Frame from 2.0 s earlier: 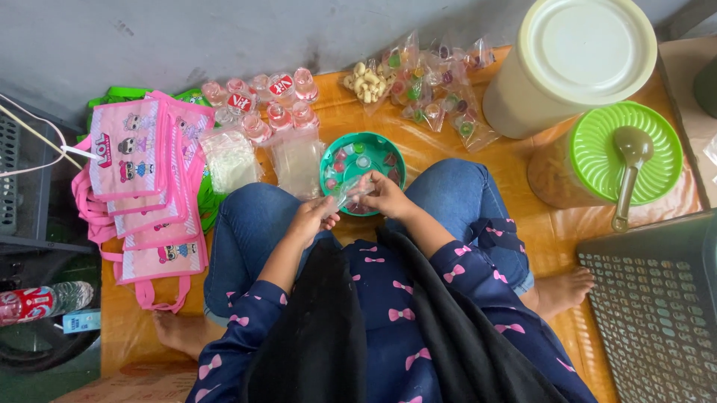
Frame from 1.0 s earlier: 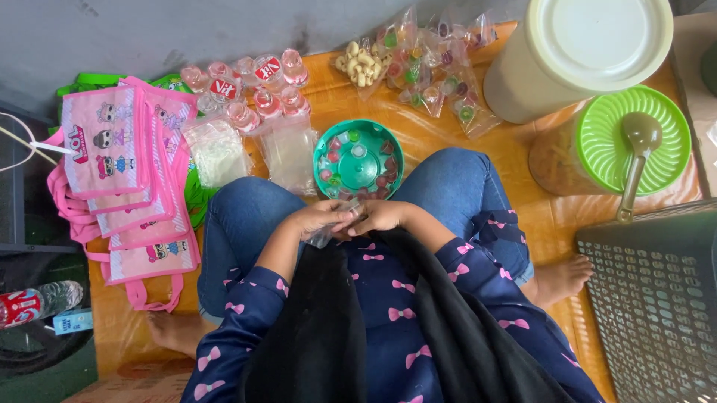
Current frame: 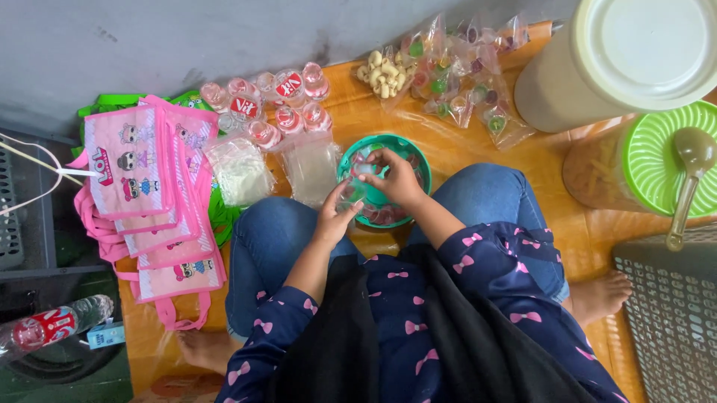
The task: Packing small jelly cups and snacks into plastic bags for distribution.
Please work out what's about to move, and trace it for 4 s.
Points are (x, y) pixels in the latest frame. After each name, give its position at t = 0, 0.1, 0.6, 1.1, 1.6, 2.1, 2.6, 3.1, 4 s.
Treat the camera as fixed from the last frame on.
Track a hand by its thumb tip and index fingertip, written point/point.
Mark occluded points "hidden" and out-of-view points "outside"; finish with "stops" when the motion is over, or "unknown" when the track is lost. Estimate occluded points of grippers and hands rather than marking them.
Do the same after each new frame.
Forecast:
clear zip plastic bag: (350, 196) (345, 199) (334, 195) (344, 200) (348, 212) (319, 199) (324, 200) (337, 199) (335, 204)
green jelly cup with white rim: hidden hidden hidden (392, 157) (351, 225) (333, 209) (337, 211) (342, 215) (344, 219)
red jelly cup: hidden hidden hidden hidden hidden hidden hidden (353, 172) (337, 206)
left hand: (365, 203)/(349, 178) (363, 203)/(351, 181) (345, 193)/(330, 174) (352, 195)/(338, 170) (354, 209)/(354, 188) (289, 185)/(303, 169) (297, 185)/(314, 168) (342, 200)/(334, 175) (331, 192)/(329, 174)
right hand: (359, 176)/(368, 158) (349, 195)/(351, 177) (371, 187)/(364, 170) (392, 155)/(388, 146) (374, 163)/(371, 164) (388, 171)/(383, 161) (365, 216)/(365, 210) (351, 182)/(354, 161) (385, 197)/(385, 191)

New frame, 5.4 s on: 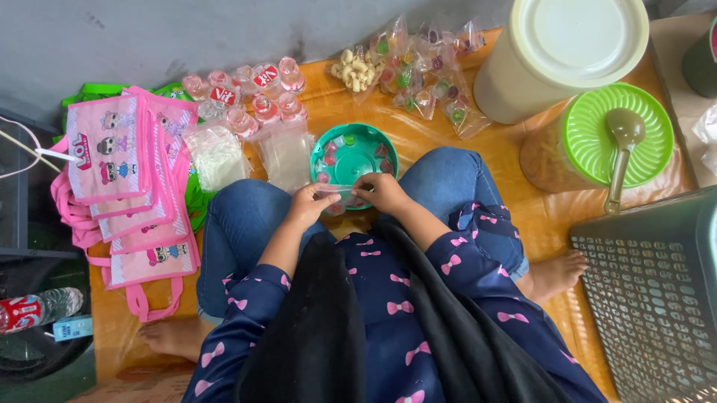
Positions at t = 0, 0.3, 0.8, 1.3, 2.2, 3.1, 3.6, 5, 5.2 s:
clear zip plastic bag: (339, 198) (344, 193) (343, 199) (346, 197) (446, 28) stops
clear zip plastic bag: hidden hidden hidden hidden hidden (215, 167) (331, 186) (347, 200) (349, 195)
left hand: (339, 196)/(334, 189) (330, 186)/(329, 181) (339, 192)/(338, 189) (333, 186)/(332, 182) (233, 180)/(207, 182) (204, 174)/(206, 176) (321, 200)/(319, 187) (335, 205)/(335, 200) (335, 201)/(331, 204)
right hand: (353, 191)/(353, 190) (355, 189)/(356, 188) (344, 197)/(343, 192) (350, 191)/(356, 190) (361, 187)/(363, 184) (364, 180)/(365, 179) (360, 170)/(356, 152) (357, 181)/(358, 178) (361, 176)/(362, 175)

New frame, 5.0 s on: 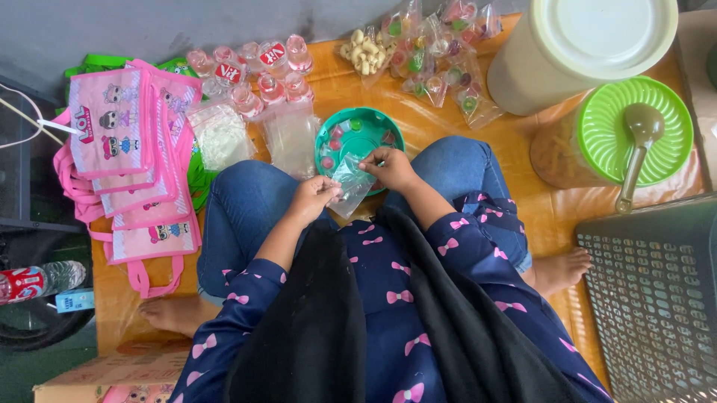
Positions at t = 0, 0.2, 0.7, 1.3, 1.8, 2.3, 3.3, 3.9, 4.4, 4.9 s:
clear zip plastic bag: (350, 185) (351, 180) (354, 179) (349, 193) (286, 160) (310, 167) (303, 162) (308, 158) (308, 166) (308, 166)
green jelly cup: (355, 124) (355, 124) (355, 124) (355, 124) (355, 124) (355, 124) hidden (309, 151) (313, 174) (316, 177)
left hand: (337, 189)/(338, 185) (337, 185)/(333, 188) (331, 177)/(335, 183) (352, 213)/(354, 182) (290, 150)/(279, 139) (332, 168)/(307, 149) (307, 152)/(293, 147) (323, 157)/(311, 141) (297, 153)/(301, 140) (305, 158)/(307, 142)
right hand: (360, 166)/(362, 163) (364, 161)/(365, 160) (369, 155)/(370, 163) (352, 209)/(345, 203) (344, 161)/(335, 141) (343, 160)/(343, 147) (363, 149)/(359, 133) (324, 118)/(318, 113) (335, 182)/(329, 170) (338, 144)/(336, 141)

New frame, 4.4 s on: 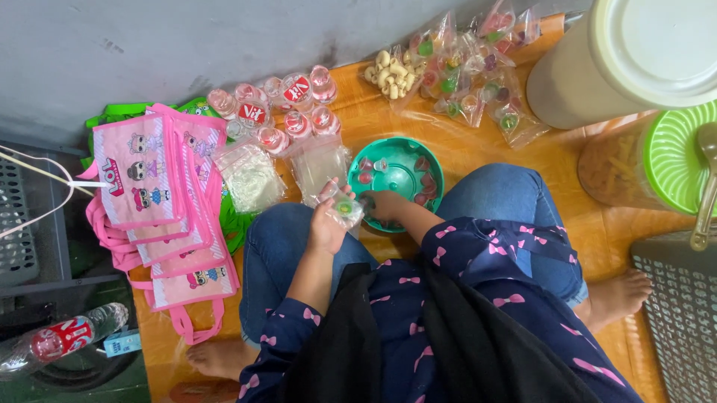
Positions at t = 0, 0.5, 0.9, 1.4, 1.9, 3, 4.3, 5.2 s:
clear zip plastic bag: (342, 207) (342, 207) (351, 210) (347, 205) (353, 200) (374, 205) (377, 214) (528, 43)
red jelly cup: (364, 178) (366, 176) (365, 181) (353, 231) (357, 237) hidden hidden hidden
left hand: (331, 196)/(332, 179) (339, 201)/(339, 181) (365, 213)/(352, 188) (360, 211)/(349, 187) (370, 221)/(358, 191) (369, 215)/(367, 210) (363, 212)/(364, 209) (260, 198)/(245, 199)
right hand: (366, 211)/(359, 198) (370, 178)/(367, 174) (368, 179)/(363, 176) (384, 222)/(387, 215) (375, 201)/(375, 189) (399, 212)/(401, 207) (392, 219)/(401, 221) (426, 197)/(426, 193)

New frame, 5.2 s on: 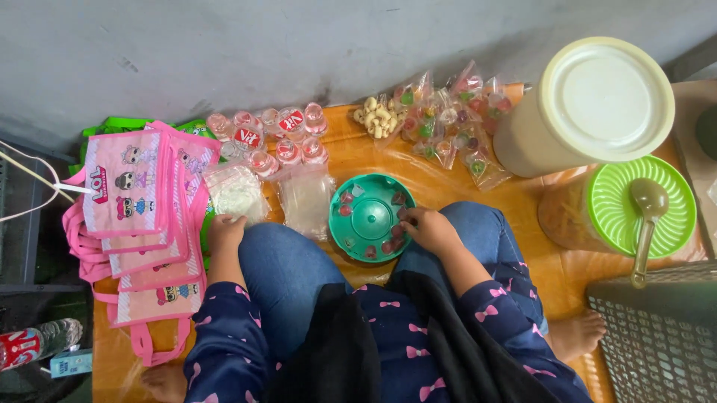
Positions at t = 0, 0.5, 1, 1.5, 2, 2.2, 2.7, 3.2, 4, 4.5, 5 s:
clear zip plastic bag: hidden hidden (217, 203) (230, 208) (358, 253) (358, 247) (363, 244) (363, 246) (332, 222) (323, 218) (322, 216)
red jelly cup: (344, 210) (344, 210) (344, 210) (344, 210) (344, 210) (344, 210) (344, 210) (344, 210) (344, 210) (332, 215) (320, 220)
pale pink jelly cup: hidden hidden hidden hidden hidden hidden hidden hidden (350, 195) (321, 222) hidden
left hand: (245, 216)/(231, 216) (247, 221)/(226, 218) (227, 217)/(216, 215) (233, 225)/(219, 204) (345, 251)/(345, 248) (348, 249)/(336, 255) (347, 258)/(330, 231) (368, 253)/(357, 229) (343, 230)/(328, 204) (334, 220)/(320, 200) (335, 221)/(319, 197)
right hand: (403, 223)/(403, 220) (399, 221)/(401, 218) (399, 219)/(400, 217) (401, 224)/(401, 211) (365, 245)/(368, 228) (368, 237)/(368, 227) (380, 233)/(380, 235) (373, 229)/(369, 234) (352, 208)/(356, 189) (347, 224)/(339, 214) (338, 184)/(335, 175)

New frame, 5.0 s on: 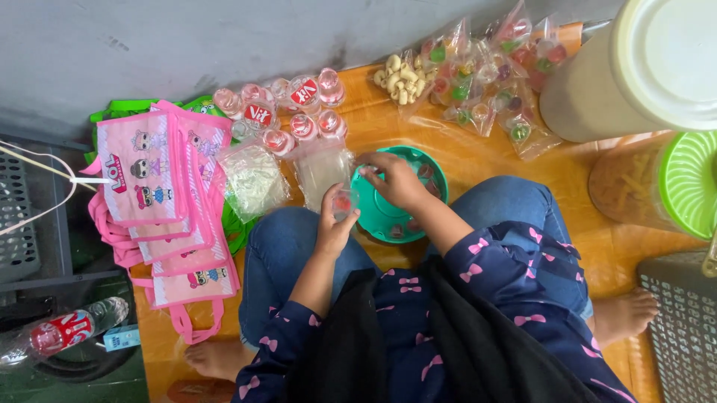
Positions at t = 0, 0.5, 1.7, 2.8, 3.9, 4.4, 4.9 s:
clear zip plastic bag: (344, 204) (343, 202) (365, 234) (386, 234) (384, 236) (397, 225) (526, 113)
left hand: (358, 209)/(339, 183) (359, 212)/(340, 183) (366, 238)/(367, 205) (383, 228)/(386, 225) (381, 230)/(380, 227) (371, 229)/(373, 221) (312, 312)/(285, 282)
right hand: (359, 171)/(355, 160) (365, 189)/(364, 176) (365, 256)/(356, 234) (394, 237)/(399, 220) (387, 236)/(389, 233) (410, 218)/(421, 215) (458, 184)/(457, 175)

